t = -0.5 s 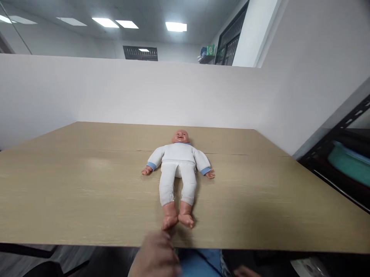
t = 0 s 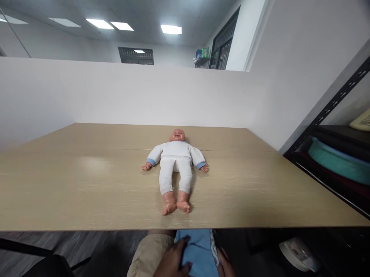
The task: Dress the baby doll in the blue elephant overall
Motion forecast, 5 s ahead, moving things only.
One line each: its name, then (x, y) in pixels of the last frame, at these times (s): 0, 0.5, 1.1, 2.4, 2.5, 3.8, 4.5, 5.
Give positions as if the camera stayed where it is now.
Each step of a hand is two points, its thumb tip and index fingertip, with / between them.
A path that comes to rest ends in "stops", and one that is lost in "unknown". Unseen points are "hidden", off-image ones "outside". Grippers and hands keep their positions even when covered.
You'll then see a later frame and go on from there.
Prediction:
blue elephant overall: (195, 252) (191, 222) (177, 152) (179, 150) (181, 150) (180, 155) (183, 149) (183, 146)
left hand: (188, 273)/(193, 240) (167, 227)/(174, 195) (182, 140)/(178, 132) (178, 124)/(176, 123) (178, 128)/(178, 126) (175, 144)/(177, 142) (170, 149)/(172, 145) (174, 130)/(178, 134)

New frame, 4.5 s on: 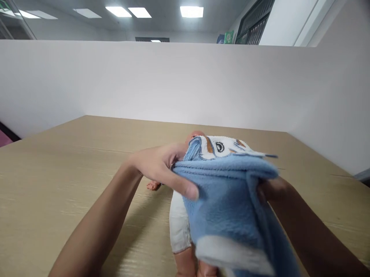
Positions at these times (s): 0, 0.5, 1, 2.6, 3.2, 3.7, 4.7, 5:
blue elephant overall: (228, 202) (226, 189) (239, 187) (198, 231) (199, 250) (193, 258) (195, 224) (199, 222)
left hand: (199, 201)/(197, 175) (207, 153)/(210, 154) (206, 175)/(208, 167) (184, 224)/(184, 214) (181, 261)/(185, 237) outside/(185, 248) (175, 221)/(177, 205) (174, 231)/(175, 199)

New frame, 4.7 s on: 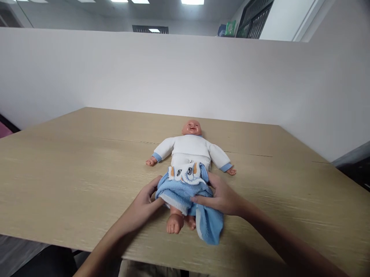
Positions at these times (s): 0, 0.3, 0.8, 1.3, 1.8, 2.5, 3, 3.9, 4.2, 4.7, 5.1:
blue elephant overall: (189, 194) (192, 193) (200, 201) (203, 202) (206, 199) (203, 197) (202, 194) (203, 194) (207, 216) (210, 223) (209, 218)
left hand: (172, 191)/(174, 182) (172, 198)/(172, 177) (208, 184)/(199, 178) (197, 201)/(202, 193) (196, 207)/(211, 201) (188, 207)/(211, 200) (199, 206)/(219, 184) (206, 192)/(207, 191) (201, 213)/(212, 198) (204, 223)/(210, 198) (201, 220)/(209, 201)
right hand: (191, 202)/(190, 178) (200, 193)/(195, 170) (215, 194)/(205, 186) (218, 189)/(206, 187) unknown

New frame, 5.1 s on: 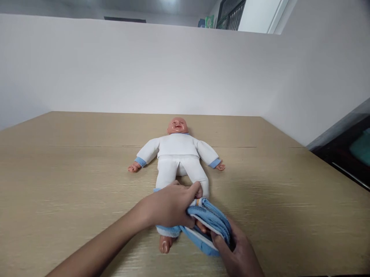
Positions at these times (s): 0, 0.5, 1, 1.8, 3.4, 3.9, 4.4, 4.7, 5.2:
blue elephant overall: (201, 221) (195, 206) (190, 198) (179, 191) (178, 185) (181, 182) (181, 188) (176, 190) (177, 189)
left hand: (192, 225)/(199, 202) (191, 214)/(195, 192) (179, 215)/(180, 192) (163, 165)/(163, 168) (157, 178)/(162, 165) (165, 167)/(164, 165) (155, 168)/(162, 162) (152, 162)/(156, 162) (158, 158)/(158, 164)
right hand: (212, 231)/(206, 217) (210, 215)/(208, 192) (210, 209)/(208, 182) (197, 166)/(195, 170) (197, 169)/(193, 166) unknown

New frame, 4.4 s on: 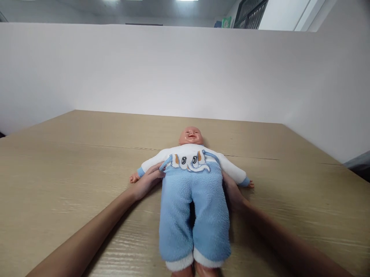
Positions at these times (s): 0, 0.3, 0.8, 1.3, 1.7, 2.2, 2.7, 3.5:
left hand: (167, 176)/(174, 169) (164, 169)/(168, 168) (170, 164)/(170, 170) (169, 161)/(170, 166) (173, 157)/(177, 159) (170, 159)/(171, 161) (168, 164)/(167, 164) (165, 173)/(164, 171)
right hand: (215, 169)/(208, 168) (217, 177)/(211, 170) (213, 166)/(214, 170) (215, 166)/(208, 161) (215, 166)/(208, 161) (216, 160)/(215, 165) (164, 149)/(160, 144) (177, 147)/(169, 142)

